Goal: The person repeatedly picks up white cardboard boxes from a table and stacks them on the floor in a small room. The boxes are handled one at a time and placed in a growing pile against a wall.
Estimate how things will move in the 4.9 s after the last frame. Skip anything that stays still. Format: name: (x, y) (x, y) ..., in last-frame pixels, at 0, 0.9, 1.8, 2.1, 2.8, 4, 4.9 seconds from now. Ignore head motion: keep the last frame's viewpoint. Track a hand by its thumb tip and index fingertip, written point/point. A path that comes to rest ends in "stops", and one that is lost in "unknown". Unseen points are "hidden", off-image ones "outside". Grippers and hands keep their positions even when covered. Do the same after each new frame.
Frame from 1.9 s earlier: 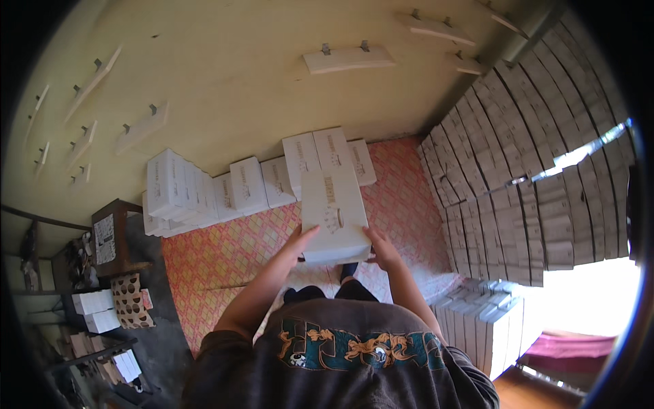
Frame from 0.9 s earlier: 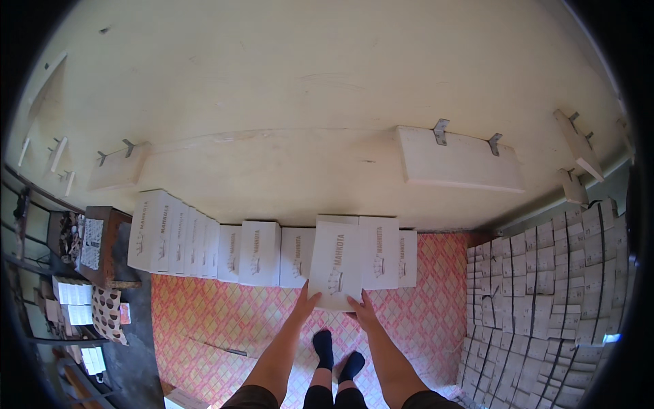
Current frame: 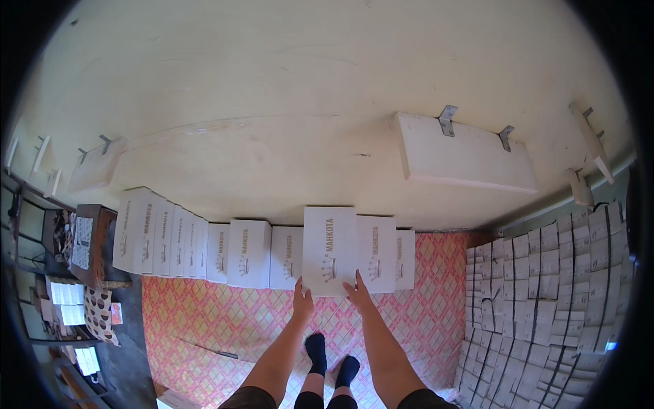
left hand: (309, 291)/(302, 279) outside outside outside outside outside unknown
right hand: (343, 284)/(358, 271) (351, 406)/(350, 383) unknown

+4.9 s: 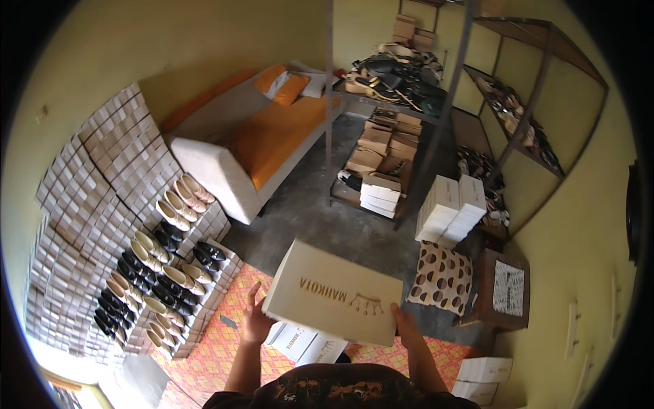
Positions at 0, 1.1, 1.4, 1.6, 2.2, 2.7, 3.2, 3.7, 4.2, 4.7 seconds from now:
white MAHKOTA shoe box: (335, 293) (391, 381) outside outside outside outside outside outside outside outside
left hand: (248, 308)/(263, 286) (372, 350)/(384, 358) outside outside outside outside outside outside outside outside
right hand: (393, 306)/(384, 316) outside outside outside unknown

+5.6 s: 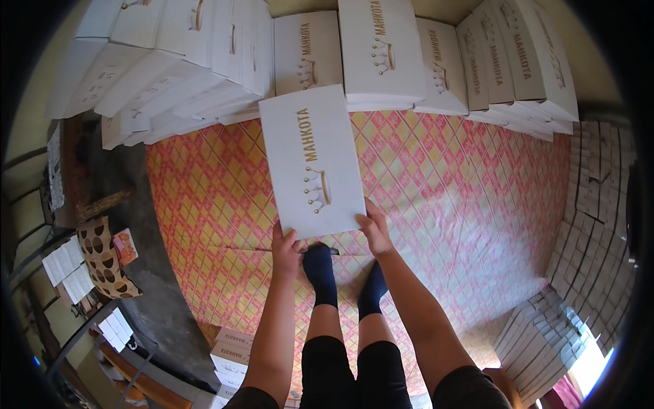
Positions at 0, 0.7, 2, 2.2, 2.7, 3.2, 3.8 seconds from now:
white MAHKOTA shoe box: (313, 164) (310, 134) (309, 55) stops
left hand: (292, 231)/(285, 215) (280, 196)/(282, 186) (302, 173)/(296, 166) (284, 226)/(283, 212) (273, 400)/(276, 375) outside outside
right hand: (359, 219)/(353, 198) (350, 194)/(348, 174) (413, 128)/(430, 106) (390, 214)/(405, 192) outside/(310, 397) outside outside/(230, 407)

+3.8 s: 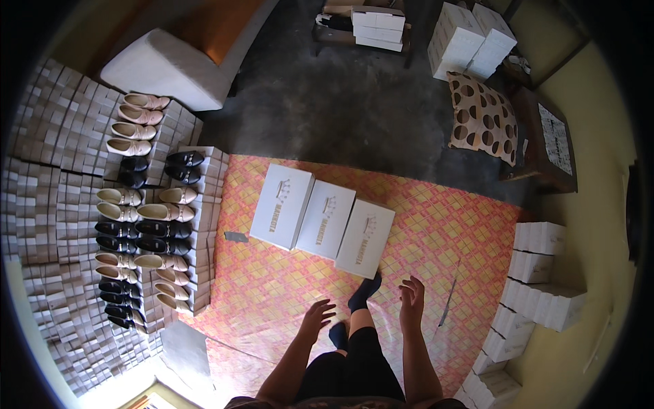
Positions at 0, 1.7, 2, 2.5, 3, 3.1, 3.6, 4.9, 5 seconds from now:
white MAHKOTA shoe box: (281, 206) (350, 257) (351, 245) (381, 230) (525, 210) (514, 205) (481, 249) outside outside
left hand: (324, 306)/(328, 301) (281, 253)/(296, 251) (259, 222)/(296, 221) (359, 131)/(375, 154) (482, 210)/(431, 162) (512, 267)/(466, 194) (480, 248)/(470, 217) outside outside
right hand: (403, 289)/(411, 277) (414, 293)/(431, 267) (422, 363)/(472, 291) (471, 387)/(538, 306) (564, 330)/(551, 312) (562, 322)/(552, 313) (501, 360)/(498, 340) outside outside

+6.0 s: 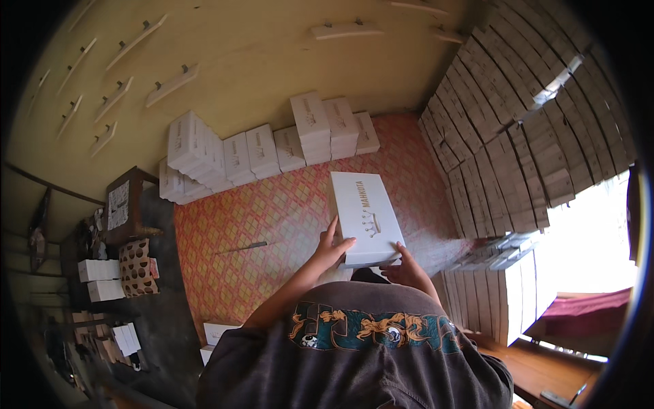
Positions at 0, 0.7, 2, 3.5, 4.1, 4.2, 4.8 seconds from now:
white MAHKOTA shoe box: (366, 219) (330, 128) (303, 107) hidden hidden hidden hidden
left hand: (351, 242)/(336, 215) (326, 168)/(314, 166) (294, 141)/(295, 145) (233, 322)/(226, 313) (212, 373)/(212, 366) (205, 373)/(206, 366) (244, 330)/(248, 328)
right hand: (399, 244)/(387, 257) (360, 151)/(359, 159) (322, 138)/(325, 141) (204, 297)/(204, 303) (175, 346)/(176, 348) (169, 349)/(170, 350) (206, 325)/(203, 325)

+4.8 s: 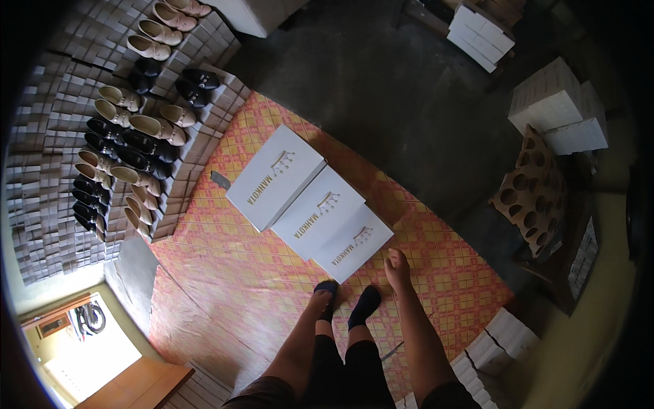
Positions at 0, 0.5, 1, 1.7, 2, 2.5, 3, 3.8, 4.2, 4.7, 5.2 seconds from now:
white MAHKOTA shoe box: (354, 243) (352, 248) (348, 286) (326, 374) (309, 334) outside outside (539, 403) (556, 367) (549, 351) (528, 351)
left hand: (331, 293)/(331, 291) (327, 269)/(330, 269) (310, 311)/(319, 307) (212, 309)/(238, 284) (183, 319)/(223, 299) (242, 250)/(314, 233) (576, 131)/(561, 195) outside/(505, 390) (545, 368)/(538, 347) (554, 337)/(551, 321) (529, 340)/(529, 331)
right hand: (386, 260)/(391, 251) (375, 232)/(385, 229) (384, 286)/(396, 270) outside unknown

